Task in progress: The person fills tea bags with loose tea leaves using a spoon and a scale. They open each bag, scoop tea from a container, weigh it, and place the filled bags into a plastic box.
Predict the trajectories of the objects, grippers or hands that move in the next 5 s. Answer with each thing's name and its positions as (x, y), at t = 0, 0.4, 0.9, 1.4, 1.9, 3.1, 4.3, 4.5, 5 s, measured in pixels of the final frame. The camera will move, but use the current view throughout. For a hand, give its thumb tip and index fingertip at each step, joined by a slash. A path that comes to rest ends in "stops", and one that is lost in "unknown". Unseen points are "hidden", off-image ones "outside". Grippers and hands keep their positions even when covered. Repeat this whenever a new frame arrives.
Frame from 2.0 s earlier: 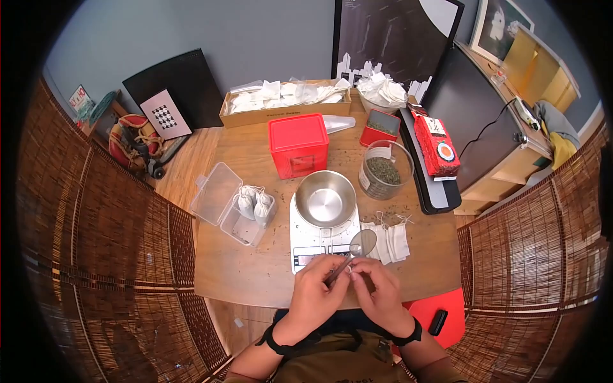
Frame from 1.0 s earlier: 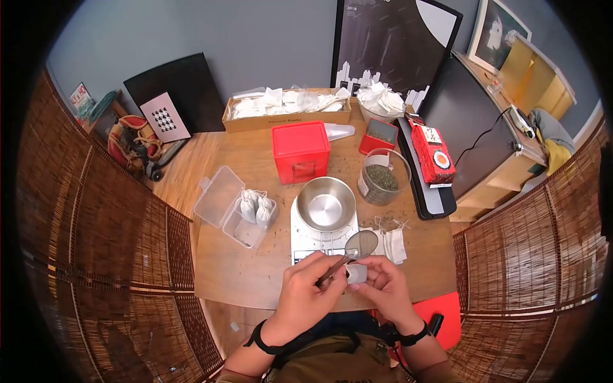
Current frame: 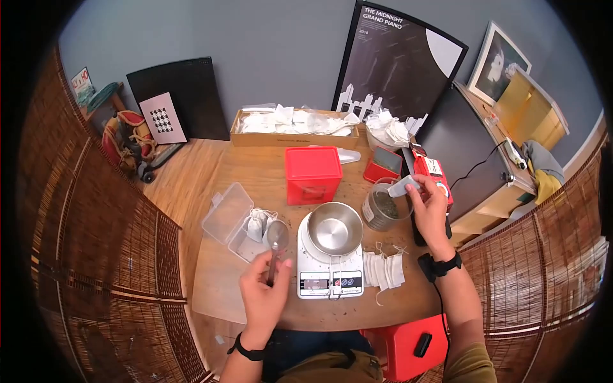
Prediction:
metal spoon: (276, 248) (249, 227) (274, 218) (274, 216) (261, 221) (304, 260) (367, 297) (368, 293) (362, 291)
white drawstring tea bag: (402, 187) (397, 192) (392, 194) (403, 186) (402, 186) (397, 267) stops
white drawstring tea bag: (272, 233) (272, 233) hidden hidden hidden (314, 275) (366, 299) (367, 298) (363, 294)
left hand: (288, 263)/(284, 252) (261, 244)/(254, 232) (273, 236)/(267, 230) (269, 235)/(266, 233) (262, 237)/(257, 238) (309, 276)/(305, 275) (361, 306)/(358, 296) (362, 304)/(359, 295) (356, 300)/(353, 294)
right hand: (407, 188)/(411, 179) (405, 189)/(407, 181) (400, 192)/(401, 190) (412, 185)/(412, 185) (410, 188)/(411, 186) (410, 276)/(406, 269) (373, 300)/(371, 290) (371, 298)/(370, 289) (372, 291)/(370, 286)

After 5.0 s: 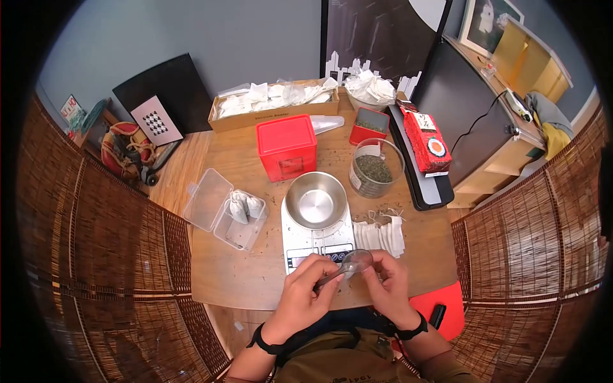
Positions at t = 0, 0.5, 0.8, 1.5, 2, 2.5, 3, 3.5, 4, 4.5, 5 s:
metal spoon: (346, 267) (347, 266) (339, 259) (332, 256) (339, 261) (297, 250) (292, 245) (286, 242) (233, 220) (215, 207) (229, 188)
white drawstring tea bag: (351, 270) (349, 274) (346, 270) (344, 266) (347, 271) (404, 151) (390, 149) (379, 157) (388, 148) (392, 143) (395, 146)
white drawstring tea bag: (238, 207) (238, 207) (238, 207) (238, 207) (238, 207) (238, 207) (238, 207) (238, 207) (238, 207) (238, 207) (251, 218)
left hand: (340, 277)/(335, 271) (343, 277)/(339, 268) (339, 273)/(332, 270) (342, 279)/(335, 264) (349, 281)/(345, 257) (319, 270)/(307, 242) (310, 263)/(302, 240) (305, 259)/(294, 235) (257, 234)/(247, 218) (234, 221)/(224, 229) (237, 206)/(230, 214)
right hand: (361, 266)/(358, 260) (356, 267)/(351, 259) (355, 269)/(352, 260) (354, 267)/(354, 262) (361, 265)/(353, 249) (412, 154)/(415, 146) (395, 150)/(400, 140) (385, 153)/(388, 148) (398, 142)/(400, 142) (400, 141)/(401, 140) (406, 146)/(407, 144)

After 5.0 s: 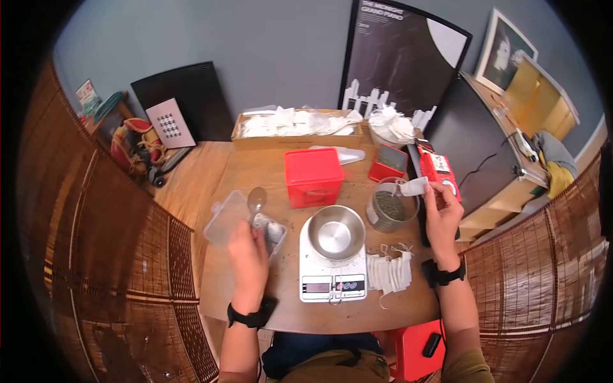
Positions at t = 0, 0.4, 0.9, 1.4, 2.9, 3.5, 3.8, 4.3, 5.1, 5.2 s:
metal spoon: (254, 212) (243, 226) (265, 269) (323, 299) (343, 305) (351, 308) (344, 311) (332, 309) (310, 289) (301, 285)
white drawstring tea bag: (414, 187) (409, 192) (423, 245) (412, 270) stops
white drawstring tea bag: (271, 243) (285, 255) (304, 270) (353, 300) (363, 298) (366, 297) (364, 296) (364, 295) (423, 202) (421, 190)
left hand: (260, 230)/(252, 237) (254, 237)/(248, 248) (300, 274)/(287, 285) (350, 309)/(322, 320) (356, 301)/(351, 306) (361, 304)/(358, 305) (356, 303)/(344, 315) (362, 306)/(339, 318) (343, 295)/(315, 304) (335, 290)/(309, 301)
right hand: (425, 188)/(425, 186) (420, 194)/(421, 190) (435, 260)/(435, 256) (416, 289)/(416, 283) (375, 305)/(373, 296) (374, 301)/(374, 296) (373, 302)/(374, 297) (366, 307)/(366, 287) (430, 215)/(436, 197) (427, 201)/(432, 185)

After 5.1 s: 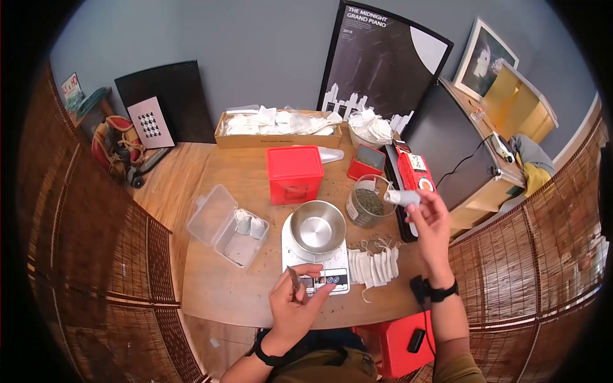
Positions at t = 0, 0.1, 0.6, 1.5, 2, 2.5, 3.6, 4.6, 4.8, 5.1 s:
metal spoon: (295, 282) (286, 277) (251, 253) (260, 210) (255, 211) (252, 218) (247, 226) (227, 246) (244, 252) (272, 269)
white drawstring tea bag: (402, 197) (400, 186) (384, 187) (377, 192) (385, 190) (385, 198) (384, 200) (415, 222) (403, 257) (402, 261)
white drawstring tea bag: (258, 228) (258, 228) (258, 228) hidden hidden hidden hidden (253, 242) (270, 248) (304, 273)
left hand: (328, 287)/(301, 296) (320, 282)/(295, 293) (280, 259)/(271, 256) (256, 230)/(251, 230) (250, 231)/(246, 234) (251, 236)/(245, 241) (248, 242)/(243, 246) (246, 249)/(244, 251) (261, 255)/(259, 259) (293, 277)/(285, 278)
right hand: (409, 208)/(414, 191) (406, 195)/(410, 180) (395, 188)/(393, 177) (386, 194)/(388, 185) (395, 188)/(395, 183) (398, 188)/(399, 184) (396, 190)/(398, 186) (426, 224)/(428, 220) (415, 264)/(415, 261) (404, 278)/(404, 272)

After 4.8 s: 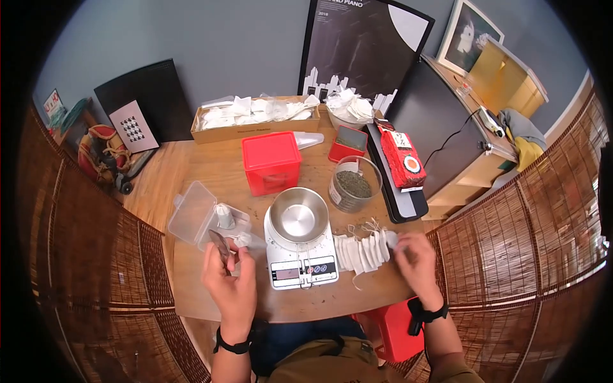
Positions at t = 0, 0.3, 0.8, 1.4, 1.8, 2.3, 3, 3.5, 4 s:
metal spoon: (222, 248) (252, 263) (322, 322) (326, 313) (340, 297) (325, 294) (312, 273) (312, 270) (309, 276)
white drawstring tea bag: (250, 241) (286, 265) (325, 292) (345, 288) (348, 286) (341, 284) (331, 281) (326, 281) (331, 285)
left hand: (240, 250)/(238, 254) (274, 270)/(266, 272) (320, 306)/(302, 314) (338, 296)/(320, 309) (341, 293)/(330, 301) (333, 288)/(327, 292) (328, 286)/(317, 287) (317, 284)/(312, 279) (325, 284)/(314, 293)
right hand: (405, 247)/(405, 243) (394, 262)/(394, 255) (338, 293)/(336, 284) (348, 297)/(351, 290) (350, 294)/(352, 287) (346, 288)/(348, 281) (339, 288)/(343, 284) (334, 290)/(337, 286) (332, 295)/(332, 272)

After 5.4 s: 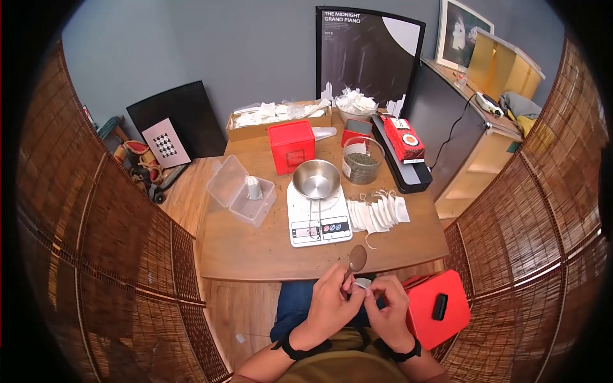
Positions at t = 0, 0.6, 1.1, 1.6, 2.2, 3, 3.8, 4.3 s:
metal spoon: (353, 265) (343, 278) (335, 276) (359, 277) (305, 259) (284, 239) (283, 242) (281, 235)
white drawstring tea bag: (362, 284) (364, 298) (360, 301) (372, 300) (395, 194) (368, 140) (364, 147) (364, 146)
left hand: (360, 284)/(346, 285) (356, 300)/(341, 305) (350, 299)/(334, 302) (367, 300)/(346, 300) (327, 279)/(309, 281) (295, 244)/(279, 251) (292, 244)/(279, 252) (289, 236)/(285, 233)
right hand: (366, 291)/(371, 288) (382, 288)/(370, 279) (371, 290)/(357, 287) (386, 292)/(374, 286) (405, 192)/(395, 186) (373, 134)/(377, 127) (371, 138)/(374, 137) (371, 139)/(373, 137)

